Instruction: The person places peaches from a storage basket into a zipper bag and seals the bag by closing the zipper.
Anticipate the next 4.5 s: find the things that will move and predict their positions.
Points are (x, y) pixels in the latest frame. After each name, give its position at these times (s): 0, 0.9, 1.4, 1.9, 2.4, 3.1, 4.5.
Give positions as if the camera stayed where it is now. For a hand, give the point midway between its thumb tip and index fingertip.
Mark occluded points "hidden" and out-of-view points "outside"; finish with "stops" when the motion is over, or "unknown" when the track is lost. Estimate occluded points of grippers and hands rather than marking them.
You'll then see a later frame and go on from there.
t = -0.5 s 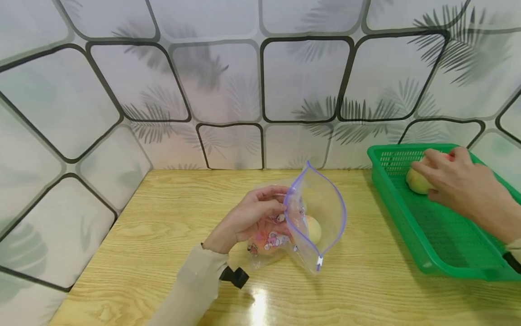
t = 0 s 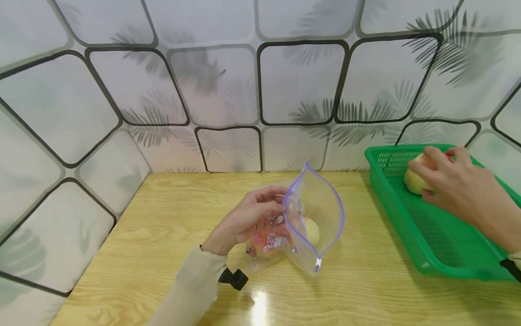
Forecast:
pale yellow and red peach: (420, 174) (402, 169) (388, 171) (375, 173) (361, 178) (332, 190) (307, 202)
right hand: (420, 179) (403, 177) (390, 176) (374, 179) (360, 188) (332, 200) (318, 207)

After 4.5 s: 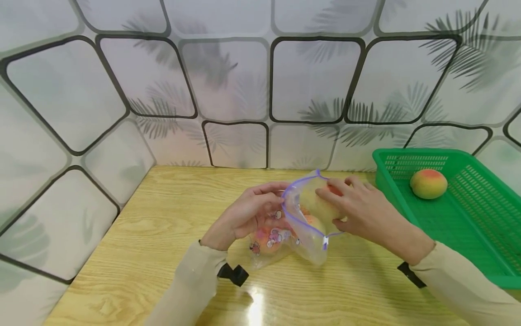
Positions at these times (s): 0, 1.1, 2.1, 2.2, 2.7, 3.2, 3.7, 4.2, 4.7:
pale yellow and red peach: (317, 203) (329, 208) (318, 223) stops
left hand: (289, 194) (301, 192) (302, 201) (299, 201) (297, 198) stops
right hand: (326, 208) (341, 220) (339, 239) (336, 236) (332, 234) (340, 218) (368, 201) (384, 193) (400, 183)

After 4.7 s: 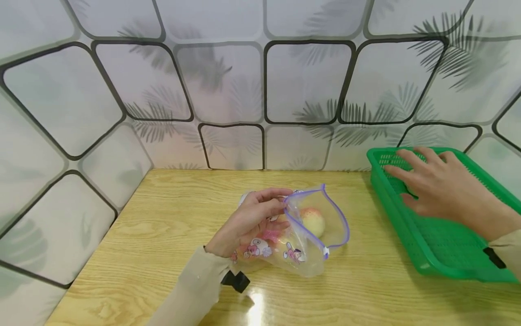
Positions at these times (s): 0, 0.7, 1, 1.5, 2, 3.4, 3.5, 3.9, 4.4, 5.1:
golden yellow and red peach: (421, 181) (421, 181) (421, 181) (421, 181) (421, 181) (427, 195) (428, 195) (431, 191) (429, 184) (427, 181)
right hand: (393, 181) (400, 179) (401, 181) (402, 186) (413, 188) (423, 190) (423, 189) (421, 188) (421, 185) (414, 189)

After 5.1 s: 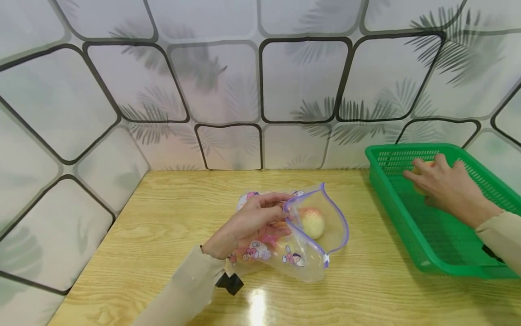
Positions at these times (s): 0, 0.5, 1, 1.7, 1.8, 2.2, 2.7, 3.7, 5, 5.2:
golden yellow and red peach: (426, 178) (425, 176) (425, 173) (424, 171) (424, 170) (423, 168) (416, 167) (390, 177) (346, 213) (337, 222)
right hand: (413, 187) (414, 179) (414, 182) (412, 186) (413, 186) (410, 183) (406, 181) (382, 192) (337, 229) (331, 233)

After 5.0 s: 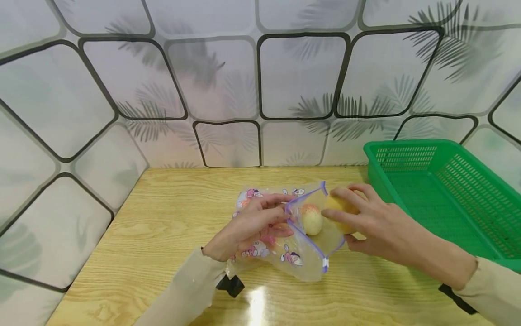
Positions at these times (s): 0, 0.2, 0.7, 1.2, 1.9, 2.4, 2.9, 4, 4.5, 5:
clear zipper bag with purple seal: (289, 235) (289, 235) (287, 235) (284, 234) (282, 230) (273, 214) (271, 218) (279, 209) stops
pale yellow and red peach: (309, 219) (309, 219) (309, 219) (309, 219) (303, 215) (302, 198) (295, 214) (299, 210) (294, 214) (292, 217)
golden yellow and red peach: (344, 209) (335, 218) (329, 232) (323, 243) (310, 226) (281, 207) (268, 224) (271, 212) (266, 207) (262, 210)
left hand: (292, 207) (292, 207) (291, 207) (289, 203) (272, 186) (242, 161) (253, 174) (267, 204) (257, 214) (246, 217)
right hand: (335, 225) (330, 229) (322, 243) (322, 245) (334, 235) (330, 201) (311, 218) (310, 219) (305, 229) (321, 191)

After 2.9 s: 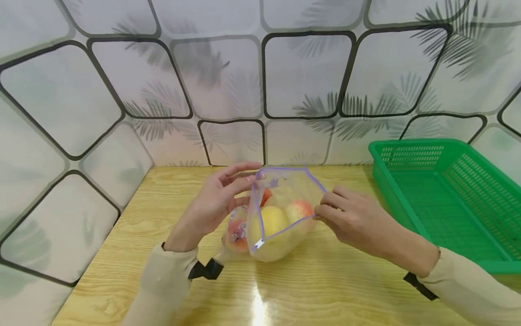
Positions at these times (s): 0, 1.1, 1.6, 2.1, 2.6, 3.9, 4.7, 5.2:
clear zipper bag with purple seal: (275, 217) (283, 209) (283, 206) (281, 206) (271, 199) (279, 193) (279, 205) (283, 215)
pale yellow and red peach: (300, 214) (303, 210) (299, 213) (296, 216) (286, 206) (303, 199) (304, 216) (299, 230)
golden yellow and red peach: (273, 223) (275, 211) (270, 207) (267, 209) (251, 195) (268, 195) (269, 201) (271, 212)
left hand: (258, 173) (271, 204) (261, 213) (250, 216) (229, 201) (249, 185) (255, 191) (261, 199)
right hand: (315, 217) (314, 219) (310, 229) (325, 191) (335, 178) (313, 191) (274, 188) (270, 195)

